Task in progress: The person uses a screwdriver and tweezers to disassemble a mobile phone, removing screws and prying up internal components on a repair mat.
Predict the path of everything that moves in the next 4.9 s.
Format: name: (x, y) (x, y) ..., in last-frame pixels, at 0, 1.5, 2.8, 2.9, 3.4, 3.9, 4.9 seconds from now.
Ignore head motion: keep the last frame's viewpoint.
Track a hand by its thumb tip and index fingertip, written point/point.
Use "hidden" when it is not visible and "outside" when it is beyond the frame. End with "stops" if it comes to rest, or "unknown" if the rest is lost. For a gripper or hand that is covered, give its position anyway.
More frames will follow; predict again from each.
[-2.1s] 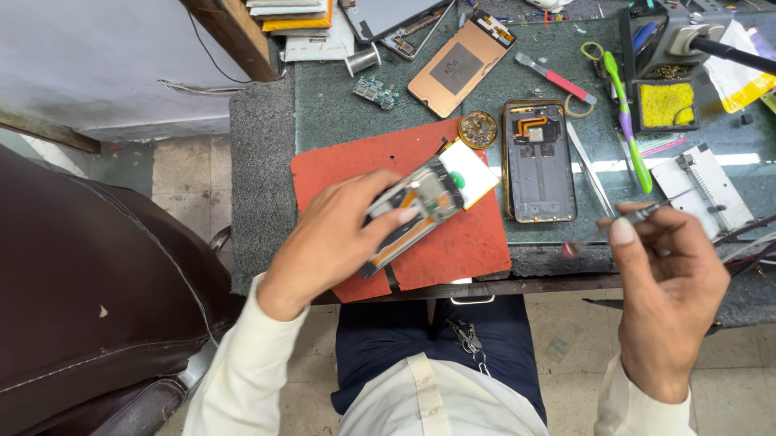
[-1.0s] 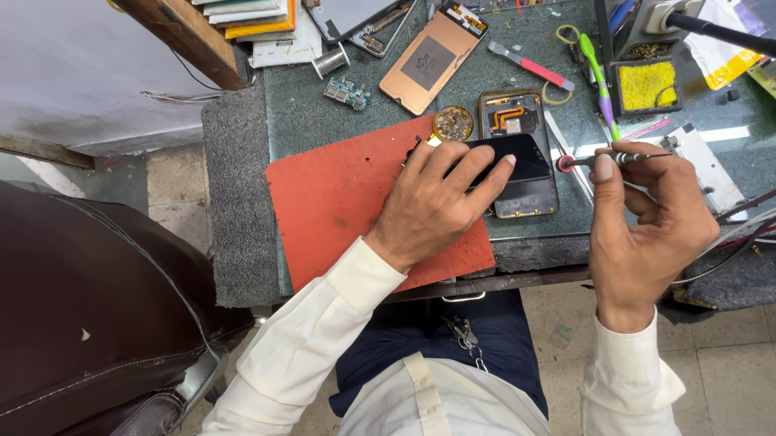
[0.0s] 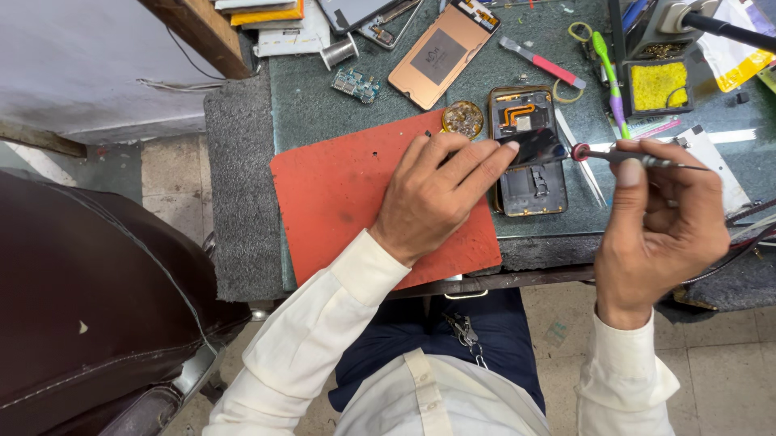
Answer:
opened phone with exposed circuit board: (503, 151) (346, 223) (344, 223) (349, 226) (345, 230) (342, 227) (337, 229)
precision screwdriver with red cap: (637, 159) (593, 149) hidden hidden (445, 220) (404, 197) (361, 186)
left hand: (487, 174)/(510, 142) (360, 249)/(321, 200) (367, 252)/(317, 196) (368, 254)/(321, 197) (366, 255)/(319, 201) (362, 255)/(333, 208) (359, 258)/(346, 223)
right hand: (633, 165)/(648, 159) (581, 203)/(580, 189) (645, 187)/(653, 171) (655, 185)/(658, 184) (449, 220)/(450, 209) (411, 198)/(402, 156) (360, 189)/(344, 159)

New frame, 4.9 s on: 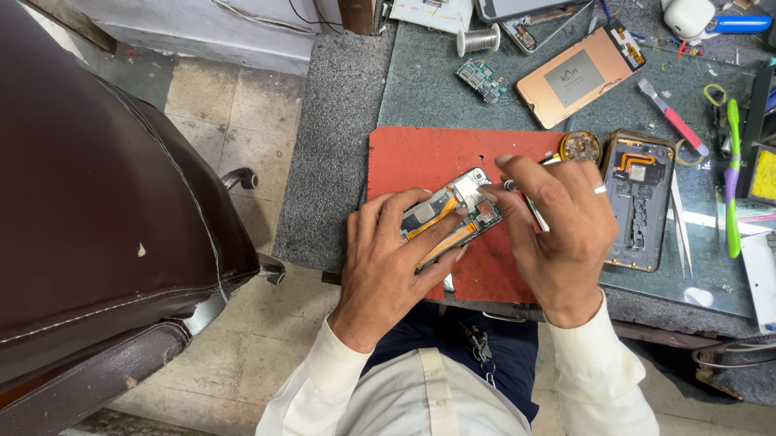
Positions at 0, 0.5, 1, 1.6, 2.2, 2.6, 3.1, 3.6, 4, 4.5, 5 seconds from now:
precision screwdriver with red cap: (507, 185) (514, 175) (507, 180) (516, 180) (515, 195) (524, 195) (526, 179) (517, 174) (551, 173) (760, 234) (752, 234)
right hand: (494, 186)/(508, 154) (501, 174)/(511, 148) (502, 186)/(499, 139) (537, 188)/(521, 136) (512, 190)/(505, 148) (524, 191)/(515, 149) (549, 195)/(538, 138) (514, 193)/(524, 119) (536, 185)/(590, 121) (725, 220)/(774, 211) (720, 221)/(751, 228)

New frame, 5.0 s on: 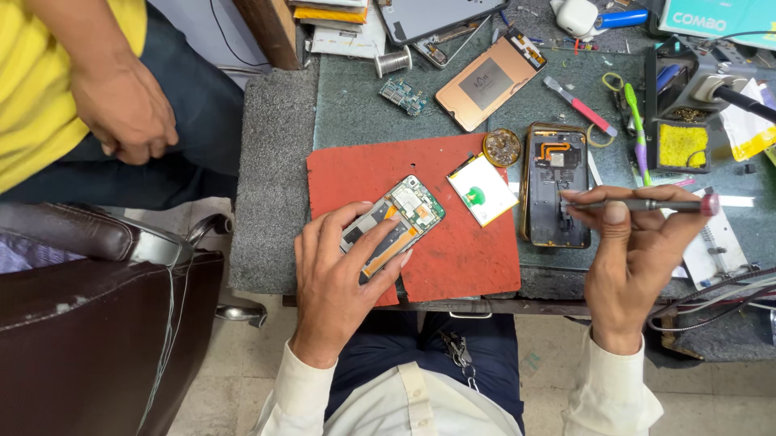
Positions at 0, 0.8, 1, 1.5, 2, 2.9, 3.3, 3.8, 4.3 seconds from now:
precision screwdriver with red cap: (643, 205) (461, 226) (454, 226) (442, 228) (422, 226) (421, 227) (426, 224) (477, 215) (464, 220)
right hand: (616, 197)/(642, 200) (452, 234)/(478, 197) (446, 233)/(469, 199) (439, 234)/(454, 200) (441, 242)/(416, 212) (437, 235)/(411, 201) (421, 232)/(417, 183) (474, 222)/(507, 171) (460, 227)/(487, 184)

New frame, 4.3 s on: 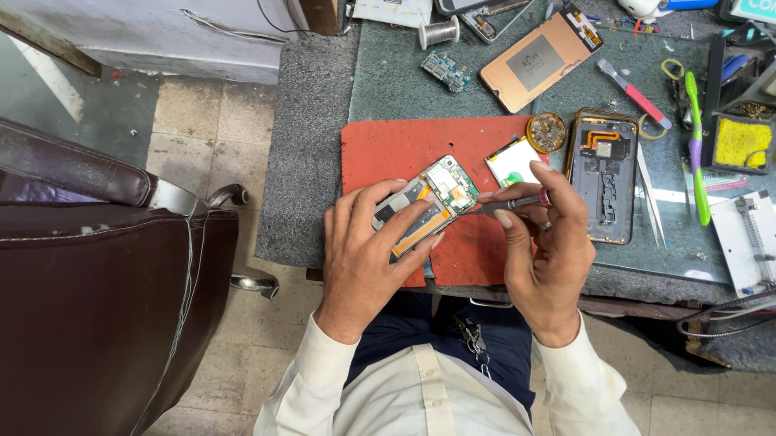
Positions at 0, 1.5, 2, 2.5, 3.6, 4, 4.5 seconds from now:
opened phone with exposed circuit board: (422, 208) (422, 210) (422, 210) (429, 213) (435, 211) (437, 215) (437, 224)
precision screwdriver with red cap: (509, 203) (498, 208) (534, 214) (523, 243) (525, 241) (523, 240) (542, 259)
left hand: (436, 240)/(425, 205) (435, 243)/(425, 206) (434, 241)/(425, 209) (439, 222)/(454, 210) (443, 215)/(462, 198) (475, 206)/(468, 190) (542, 201)/(540, 184)
right hand: (503, 211)/(540, 166) (494, 213)/(520, 169) (523, 221)/(571, 190) (527, 247)/(555, 218) (526, 244)/(550, 215) (525, 242)/(551, 213) (541, 266)/(571, 235)

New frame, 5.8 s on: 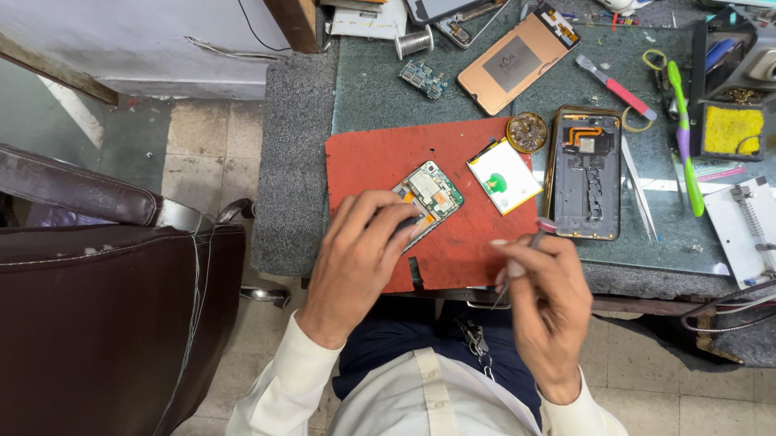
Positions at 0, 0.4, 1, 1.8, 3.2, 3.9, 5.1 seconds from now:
precision screwdriver with red cap: (524, 257) (505, 256) (511, 256) (511, 254) (501, 254) (500, 256) (495, 261)
left hand: (414, 231)/(413, 212) (421, 229)/(426, 208) (421, 227)/(430, 205) (409, 228)/(434, 188) (405, 231)/(409, 190) (406, 238)/(408, 197) (404, 231)/(406, 183)
right hand: (512, 265)/(509, 243) (498, 260)/(487, 240) (499, 259)/(487, 240) (499, 258)/(488, 239) (497, 257)/(487, 239) (495, 259)/(486, 239) (491, 261)/(486, 241)

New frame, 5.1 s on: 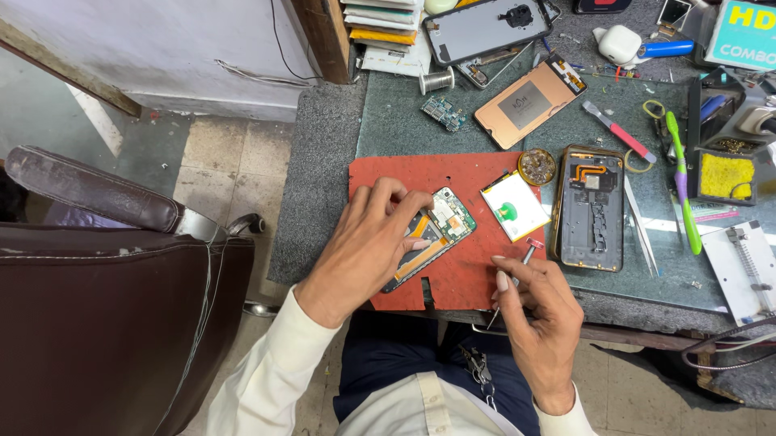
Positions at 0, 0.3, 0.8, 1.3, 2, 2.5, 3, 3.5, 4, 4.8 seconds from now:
opened phone with exposed circuit board: (422, 239) (428, 236) (428, 248) (429, 253) (423, 254) (420, 252) (413, 264) (419, 264) (424, 257) (450, 241)
precision screwdriver with red cap: (517, 277) (552, 278) (741, 218) (659, 229) stops
metal tweezers: (641, 225) (641, 225) (641, 225) (640, 214) (662, 268) (537, 258) (543, 259) (533, 256) (664, 286) (605, 297)
left hand: (422, 247)/(427, 202) (443, 264)/(404, 196) (449, 253)/(412, 223) (441, 249)/(424, 223) (434, 246)/(428, 182) (434, 244)/(420, 179) (430, 230)/(410, 201) (429, 228)/(417, 193) (420, 216)/(410, 203) (425, 215)/(427, 192)
right hand: (502, 282)/(499, 262) (530, 285)/(534, 253) (688, 238)/(688, 222) (652, 258)/(665, 239) (597, 268)/(634, 249) (506, 255)/(516, 243) (487, 244)/(502, 232) (484, 245)/(504, 229) (668, 264)/(679, 256) (559, 236)/(551, 217)

